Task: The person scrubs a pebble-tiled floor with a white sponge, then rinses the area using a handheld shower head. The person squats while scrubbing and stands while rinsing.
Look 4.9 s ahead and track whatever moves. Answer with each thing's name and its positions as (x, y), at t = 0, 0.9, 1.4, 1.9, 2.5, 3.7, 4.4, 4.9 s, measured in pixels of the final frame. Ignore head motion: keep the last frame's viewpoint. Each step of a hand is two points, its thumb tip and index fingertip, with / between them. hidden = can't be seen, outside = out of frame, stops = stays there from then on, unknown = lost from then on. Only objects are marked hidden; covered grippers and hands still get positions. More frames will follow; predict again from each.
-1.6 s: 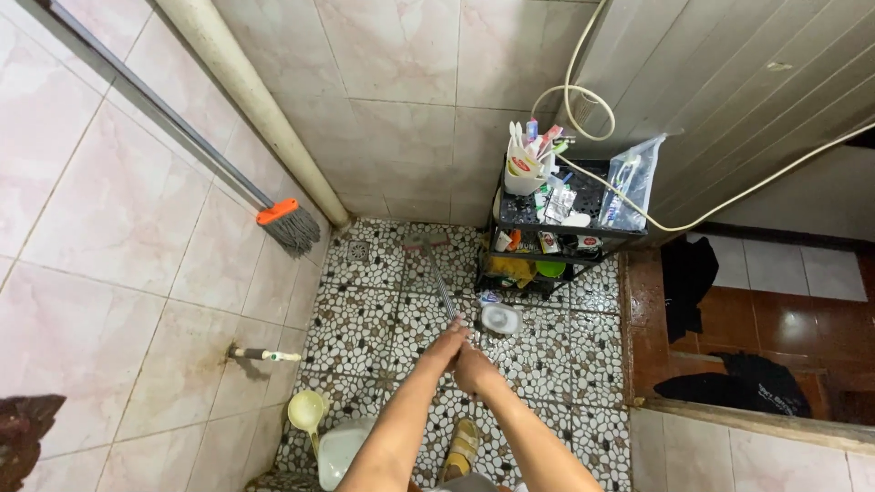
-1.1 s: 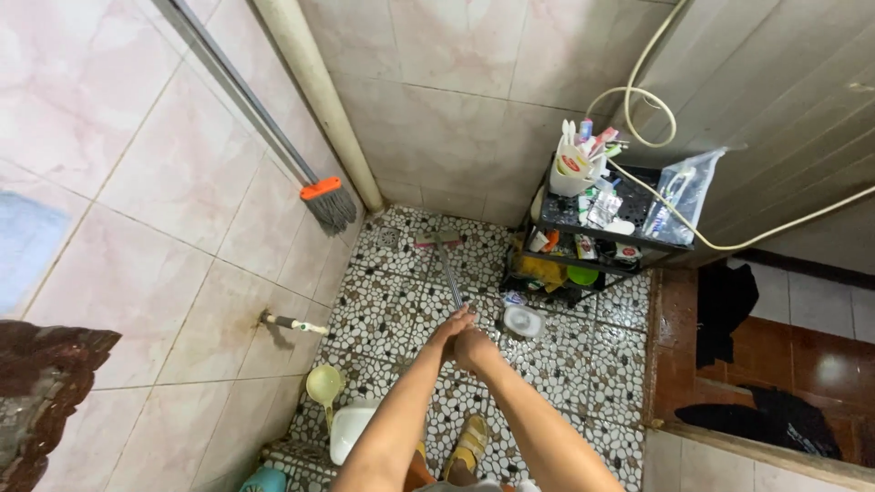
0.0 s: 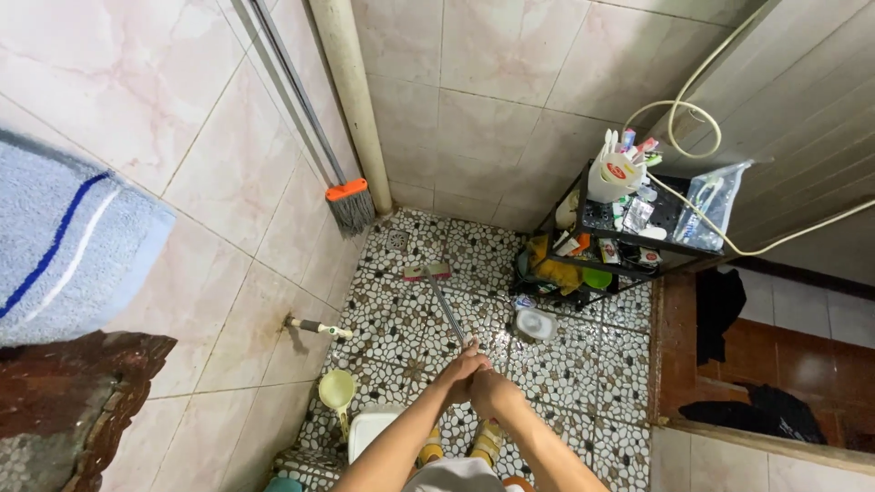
long-handled floor scrub brush: (446, 306) (448, 287) (474, 286) (487, 290) (507, 292) (520, 301) (508, 296) (512, 301)
left hand: (491, 363)/(479, 339) (487, 329)/(472, 308) (501, 330)/(485, 313) (512, 340)/(499, 320) (537, 347)/(519, 324) (569, 355)/(551, 337) (548, 351)/(547, 344) (546, 365)/(545, 351)
right hand: (487, 405)/(485, 401) (461, 366)/(466, 361) (486, 374)/(484, 368) (492, 381)/(492, 367) (530, 394)/(522, 377) (574, 395)/(556, 370) (546, 388)/(542, 370) (545, 398)/(535, 390)

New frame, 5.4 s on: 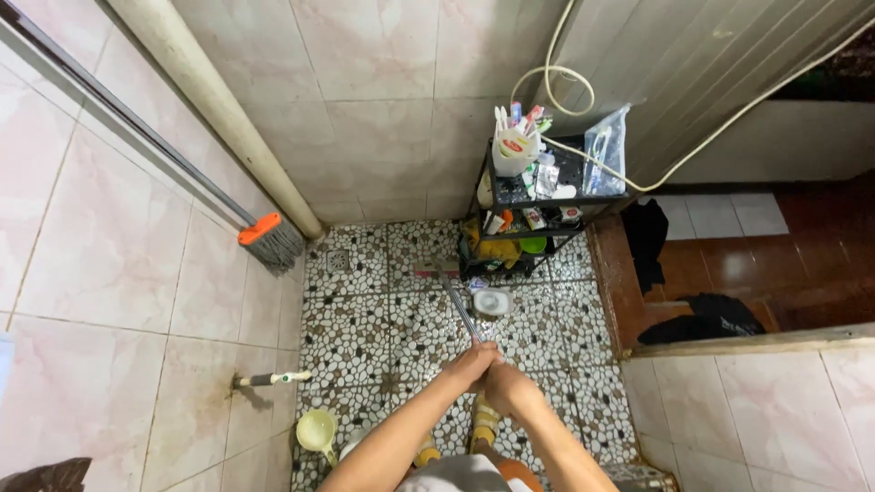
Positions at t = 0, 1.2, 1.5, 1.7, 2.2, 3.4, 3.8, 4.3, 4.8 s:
long-handled floor scrub brush: (459, 305) (448, 305) (463, 310) (453, 289) (452, 290) (396, 314) (383, 356) (358, 357) (338, 336)
left hand: (497, 357)/(494, 363) (490, 370)/(484, 349) (510, 365)/(505, 359) (499, 350)/(487, 327) (504, 357)/(493, 338) (458, 352)/(439, 335) (458, 380)/(441, 360) (433, 381)/(418, 365) (407, 378)/(389, 351)
right hand: (501, 400)/(494, 396) (482, 400)/(482, 389) (510, 416)/(502, 396) (488, 381)/(490, 371) (497, 385)/(491, 372) (468, 393)/(468, 388) (476, 415)/(461, 394) (446, 421)/(438, 405) (414, 426)/(410, 401)

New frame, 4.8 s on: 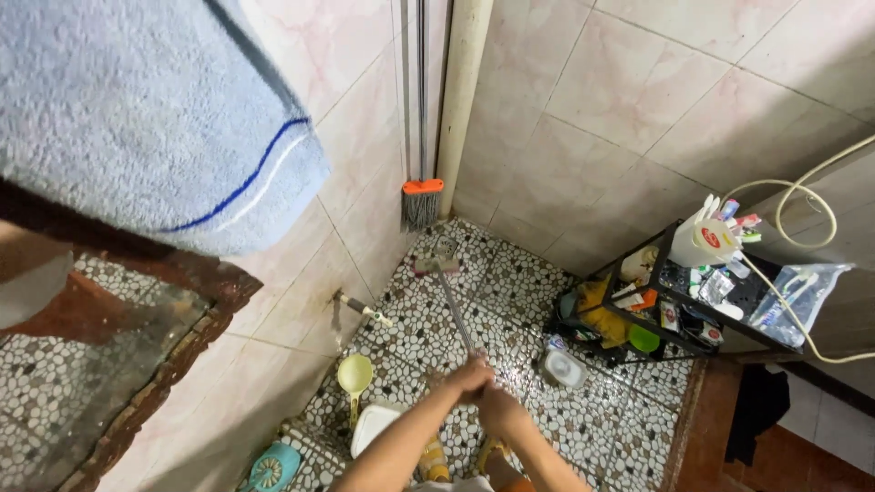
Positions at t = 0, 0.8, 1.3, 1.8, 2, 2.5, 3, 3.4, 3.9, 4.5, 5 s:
long-handled floor scrub brush: (454, 306) (480, 271) (515, 268) (526, 267) (528, 286) (529, 284) (521, 269) (515, 301) (476, 320) (457, 337) (458, 347)
left hand: (491, 378)/(481, 346) (517, 340)/(511, 334) (556, 333)/(557, 338) (571, 325)/(561, 316) (580, 355)/(571, 333) (564, 348)/(547, 321) (554, 329)/(542, 312) (555, 366)/(546, 344) (522, 394)/(514, 401) (506, 415)/(505, 414) (507, 408)/(507, 401)
right hand: (485, 423)/(488, 400) (512, 371)/(515, 366) (556, 356)/(550, 344) (584, 350)/(573, 335) (603, 386)/(595, 371) (589, 376)/(584, 362) (568, 372)/(566, 351) (570, 403)/(563, 391) (525, 428)/(526, 414) (511, 447)/(511, 435) (526, 459)/(521, 435)

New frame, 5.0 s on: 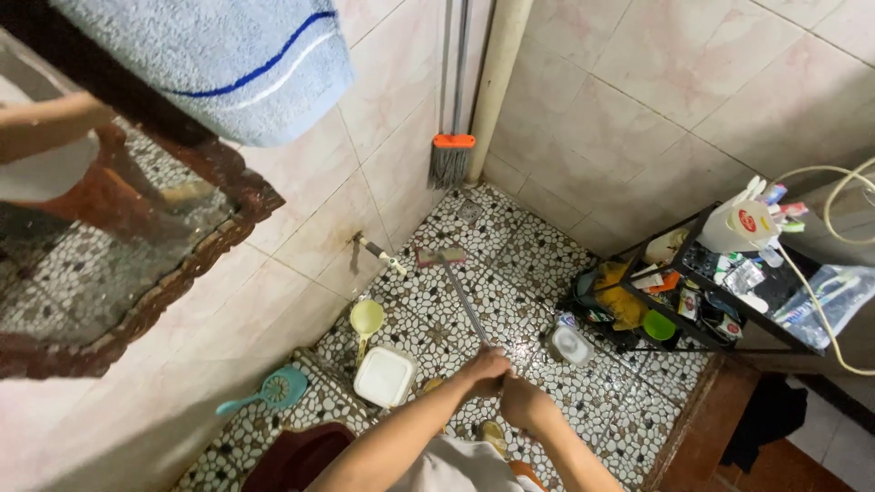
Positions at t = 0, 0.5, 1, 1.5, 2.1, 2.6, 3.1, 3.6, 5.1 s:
long-handled floor scrub brush: (465, 301) (471, 321) (460, 340) (460, 358) (447, 351) (470, 367) (484, 370) (485, 357) (503, 321)
left hand: (504, 367)/(506, 360) (517, 382)/(513, 380) (524, 385)/(512, 370) (525, 393)/(512, 366) (512, 402)/(503, 388) (533, 421)/(536, 430) (549, 419)/(541, 429) (548, 414)/(541, 424) (555, 375)/(555, 351)
right hand: (513, 408)/(512, 388) (535, 434)/(528, 399) (531, 445)/(525, 412) (544, 460)/(534, 451) (525, 449)/(517, 427) (558, 471)/(548, 450) (570, 487)/(560, 464) (560, 470)/(549, 443) (546, 402)/(551, 391)

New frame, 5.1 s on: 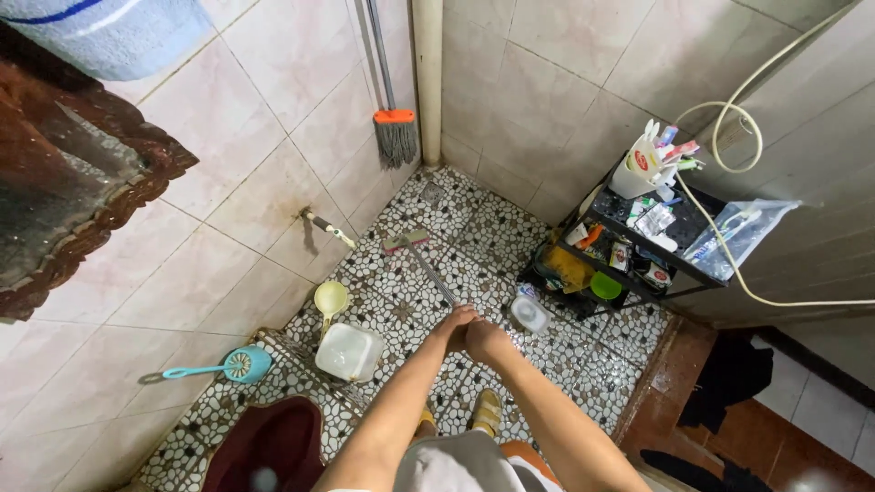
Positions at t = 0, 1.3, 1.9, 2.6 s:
left hand: (486, 324)/(487, 302) (478, 329)/(479, 329) (488, 347)/(470, 315) (482, 346)/(480, 351)
right hand: (468, 343)/(477, 335) (485, 363)/(479, 349) (488, 377)/(490, 367) (461, 389)/(461, 376)

